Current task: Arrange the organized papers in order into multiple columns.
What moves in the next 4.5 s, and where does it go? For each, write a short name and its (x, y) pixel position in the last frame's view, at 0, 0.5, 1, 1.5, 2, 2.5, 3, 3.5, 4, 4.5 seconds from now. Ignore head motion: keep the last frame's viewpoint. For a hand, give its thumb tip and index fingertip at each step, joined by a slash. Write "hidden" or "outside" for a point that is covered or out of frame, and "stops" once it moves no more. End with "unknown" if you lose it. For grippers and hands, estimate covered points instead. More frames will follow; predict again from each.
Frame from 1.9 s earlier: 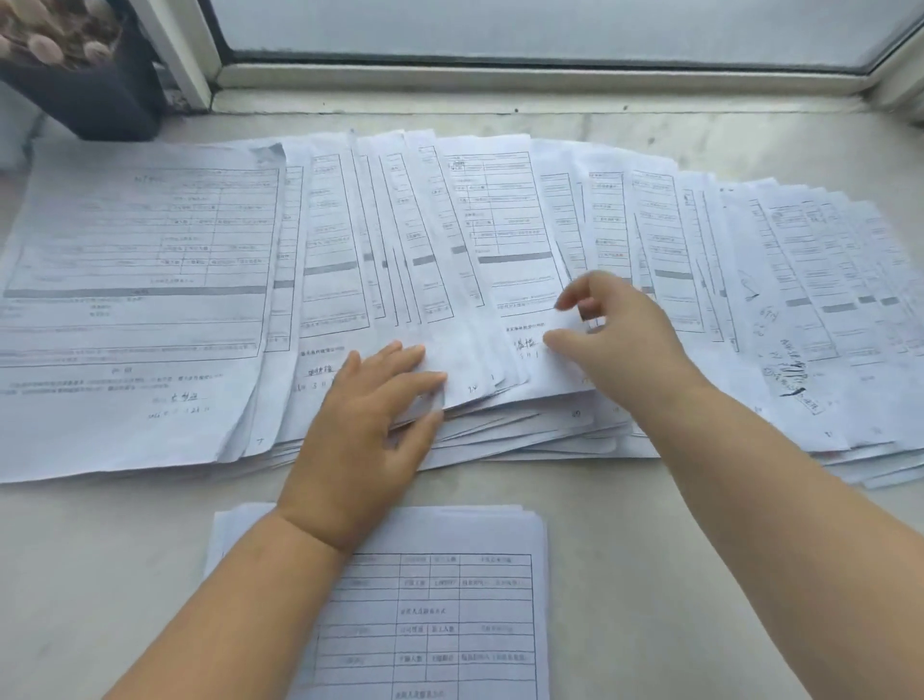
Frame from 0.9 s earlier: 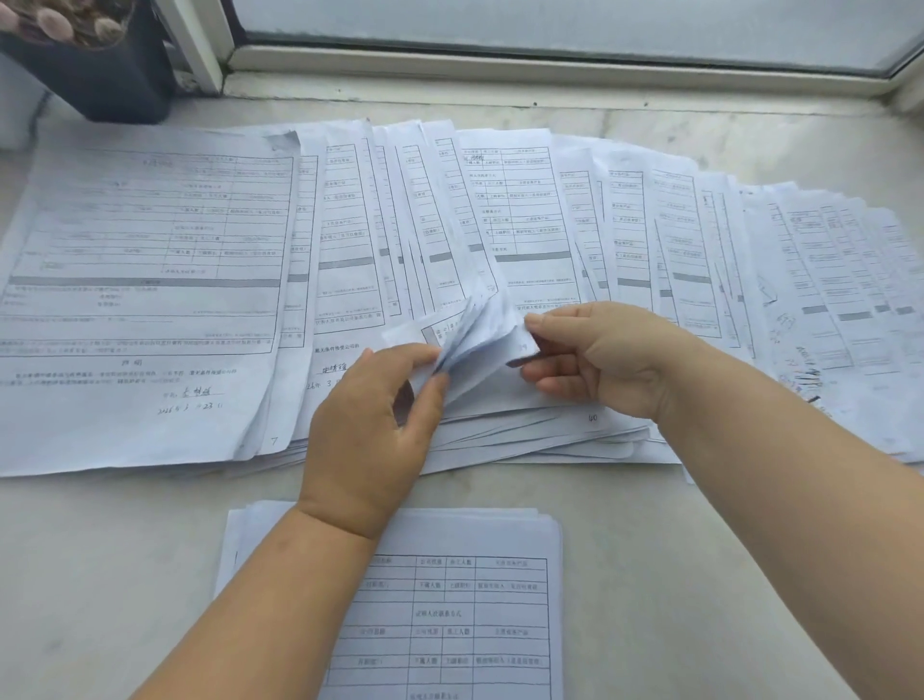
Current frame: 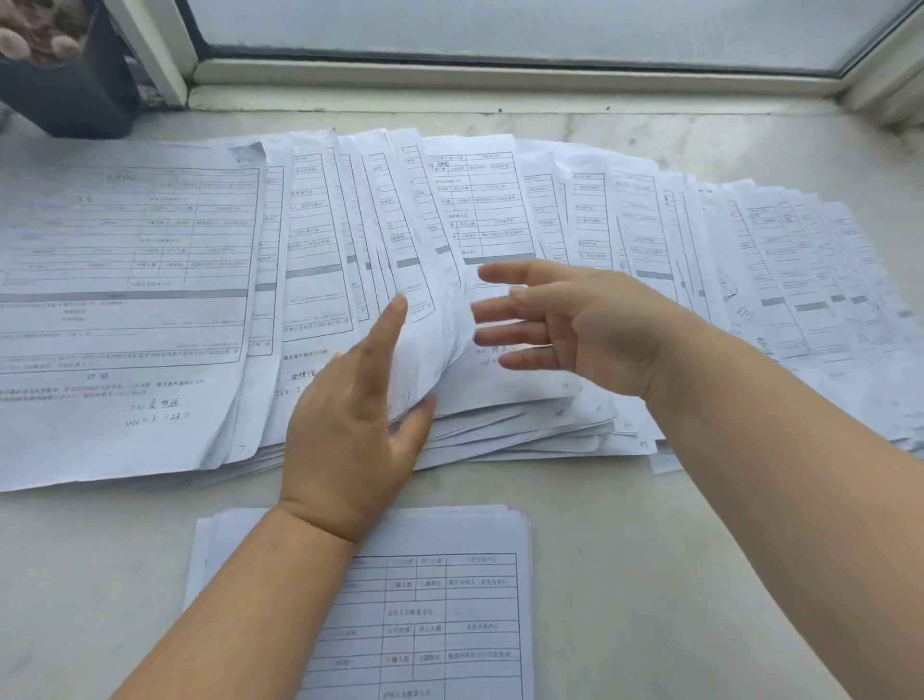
signed printed form: (491, 238) (491, 238) (423, 273) (405, 314) (443, 288) hidden hidden hidden hidden hidden
printed form with dark edge marks: (411, 621) (411, 621) (411, 621) (411, 621) (411, 621) (411, 621) (411, 621) (362, 622) (367, 613) (372, 611)
bunch of printed forms: (411, 267) (343, 236) (226, 223) (343, 257) (384, 286) (381, 324) hidden hidden hidden hidden
left hand: (423, 396)/(399, 298) (325, 347)/(325, 315) (236, 327)/(248, 298) (319, 344)/(324, 309) (379, 414)/(401, 358) (375, 584)/(409, 533) outside outside outside outside
right hand: (507, 299)/(478, 279) (571, 310)/(579, 326) (558, 299)/(550, 307) (479, 352)/(482, 338) (482, 344)/(486, 359) outside outside outside outside outside

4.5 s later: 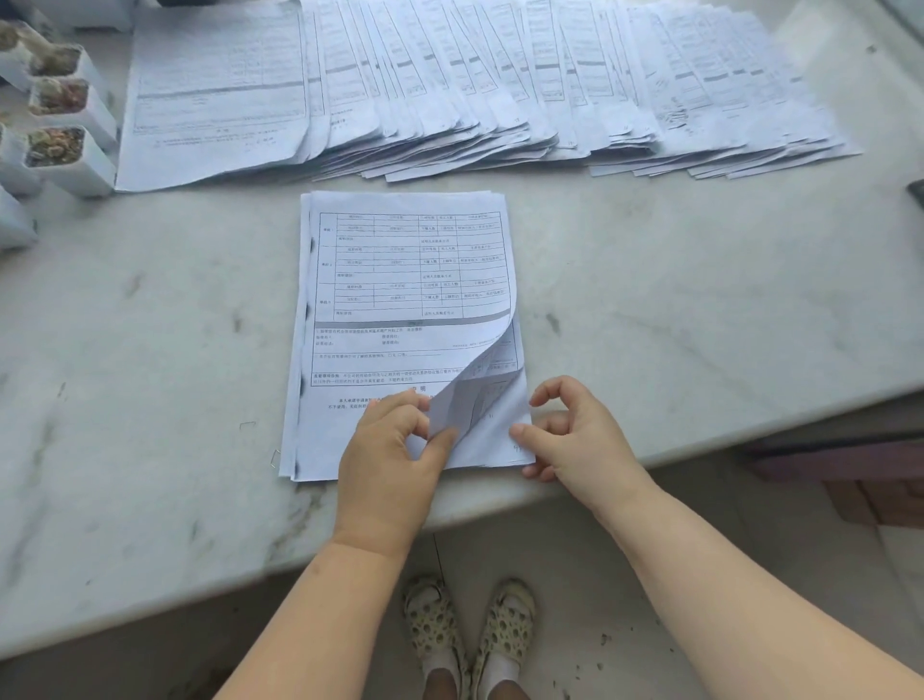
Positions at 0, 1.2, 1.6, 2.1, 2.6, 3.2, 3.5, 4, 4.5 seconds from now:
printed form with dark edge marks: (411, 325) (413, 325) (419, 334) (451, 265) outside (732, 47) (701, 58) (697, 36) (676, 54)
left hand: (447, 432)/(425, 453) (448, 423)/(425, 450) (430, 425)/(446, 433) (457, 322)/(475, 328) (791, 79)/(795, 64) (793, 142)/(751, 119) (777, 142)/(764, 127) (768, 158)/(758, 142) (748, 152)/(695, 113)
right hand: (514, 427)/(529, 410) (525, 321)/(505, 373) (490, 340)/(468, 370) (554, 317)/(532, 299) outside (832, 70)/(810, 59) (819, 72)/(794, 61) (800, 58)/(775, 48) (782, 68)/(761, 53)

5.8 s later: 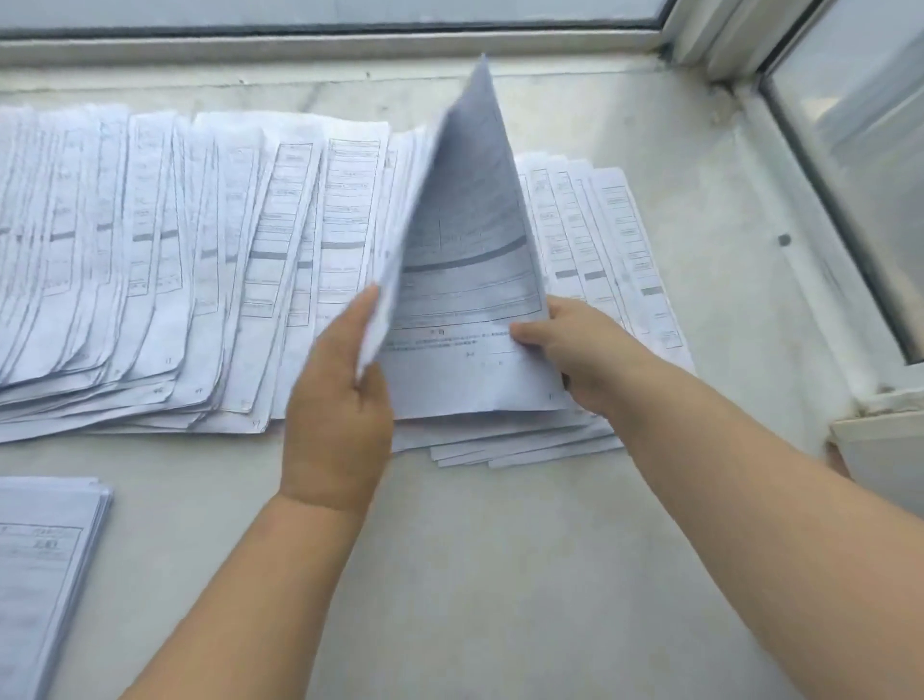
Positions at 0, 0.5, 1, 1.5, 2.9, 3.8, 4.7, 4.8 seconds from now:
printed form with dark edge marks: (462, 274) (510, 303) (511, 300) (502, 301) (512, 286) (500, 293) hidden hidden
left hand: (366, 352)/(359, 302) (423, 384)/(429, 376) (441, 378)/(430, 361) (419, 325)/(434, 337) (449, 345)/(416, 358) (438, 343)/(416, 395) outside outside
right hand: (512, 334)/(490, 319) (520, 347)/(537, 367) (512, 333)/(541, 331) (522, 345)/(520, 346) (513, 318)/(548, 322) (525, 380)/(517, 341) outside outside

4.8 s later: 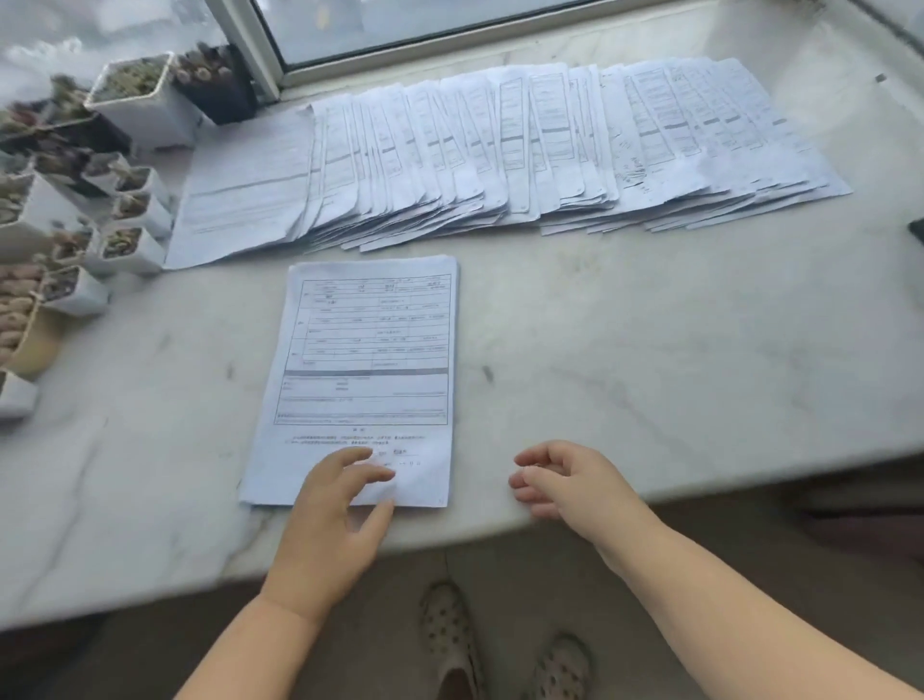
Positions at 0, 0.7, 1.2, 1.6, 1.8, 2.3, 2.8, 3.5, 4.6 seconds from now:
printed form with handwriting: (361, 378) (361, 378) (390, 372) (385, 373) (387, 372) (394, 372) (408, 376) (676, 24) (521, 103)
bunch of printed forms: hidden hidden hidden hidden hidden hidden hidden (515, 112) (513, 136)
left hand: (393, 501)/(398, 480) (396, 507)/(402, 478) (365, 451)/(372, 463) (389, 490)/(377, 485) (367, 462)/(356, 458) (371, 475)/(358, 413) (326, 462)/(353, 451) (533, 217)/(513, 176) (539, 210)/(521, 201)
right hand: (527, 477)/(516, 468) (431, 484)/(427, 484) (426, 465)/(425, 475) (406, 446)/(438, 463) (416, 461)/(431, 470) (443, 447)/(446, 458) (445, 437)/(413, 426) (658, 87)/(654, 71) (563, 137)/(558, 118)

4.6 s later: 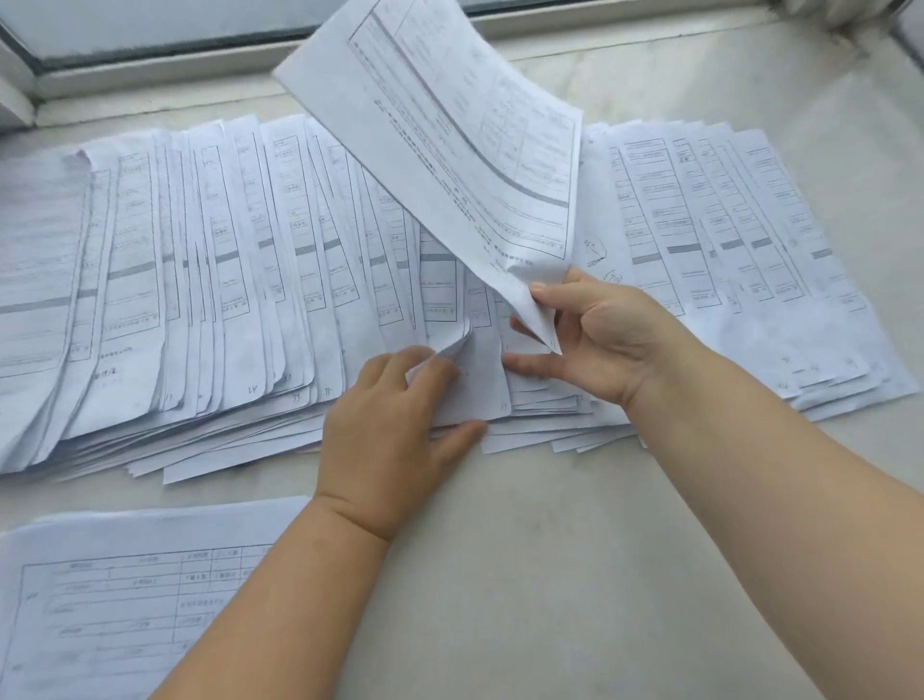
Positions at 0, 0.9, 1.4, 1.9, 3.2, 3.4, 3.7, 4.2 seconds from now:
printed form with handwriting: (455, 152) (468, 143) (594, 174) (510, 256) hidden hidden hidden hidden
white printed form: (123, 606) (123, 606) (123, 606) (123, 606) (123, 606) (225, 639) stops
bunch of printed forms: (433, 296) (425, 307) (248, 244) (425, 275) hidden hidden hidden hidden
left hand: (477, 419)/(450, 382) (428, 398)/(426, 348) (252, 356)/(218, 327) (406, 419)/(444, 373) outside outside outside outside
right hand: (519, 293)/(513, 269) (492, 277)/(483, 247) (700, 289)/(666, 259) (532, 310)/(530, 299) outside outside outside outside

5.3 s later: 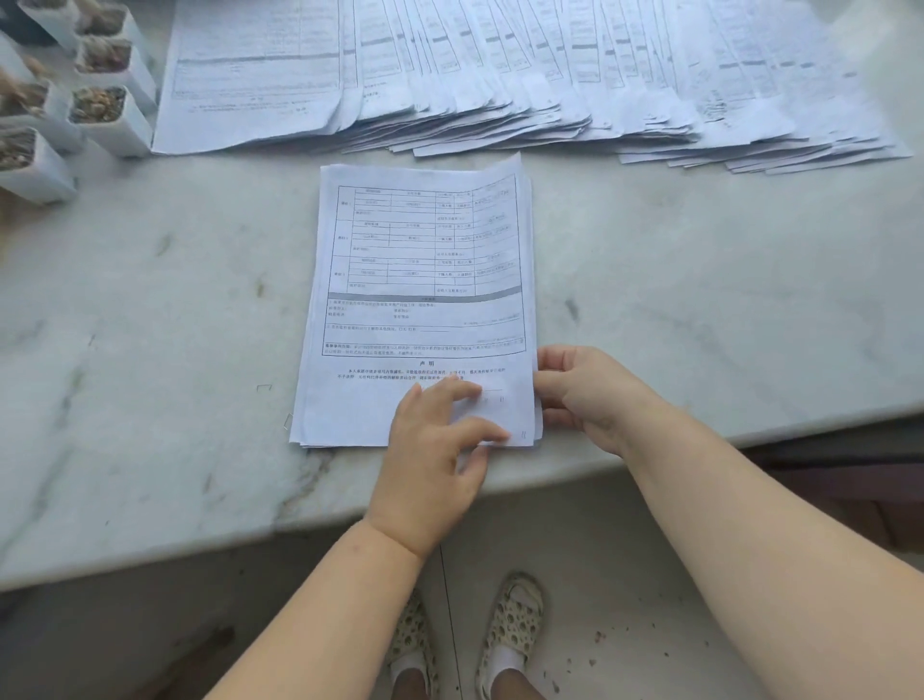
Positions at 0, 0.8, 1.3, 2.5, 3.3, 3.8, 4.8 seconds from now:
white printed form: (422, 303) (428, 282) (679, 36) outside (336, 6) (358, 2) hidden
white printed form: hidden (495, 324) (495, 324) (495, 324) (495, 324) (495, 324) (459, 320)
left hand: (484, 445)/(505, 438) (433, 411)/(460, 401) (381, 266)/(376, 212) (346, 82)/(314, 2) (253, 35)/outside (377, 135)/(388, 111) (557, 437)/(542, 417)
right hand: (510, 381)/(500, 375) (549, 306)/(545, 342) (652, 167)/(638, 146) (453, 31)/(444, 23) (389, 50)/(381, 47) (571, 183)/(562, 178) (573, 375)/(566, 378)

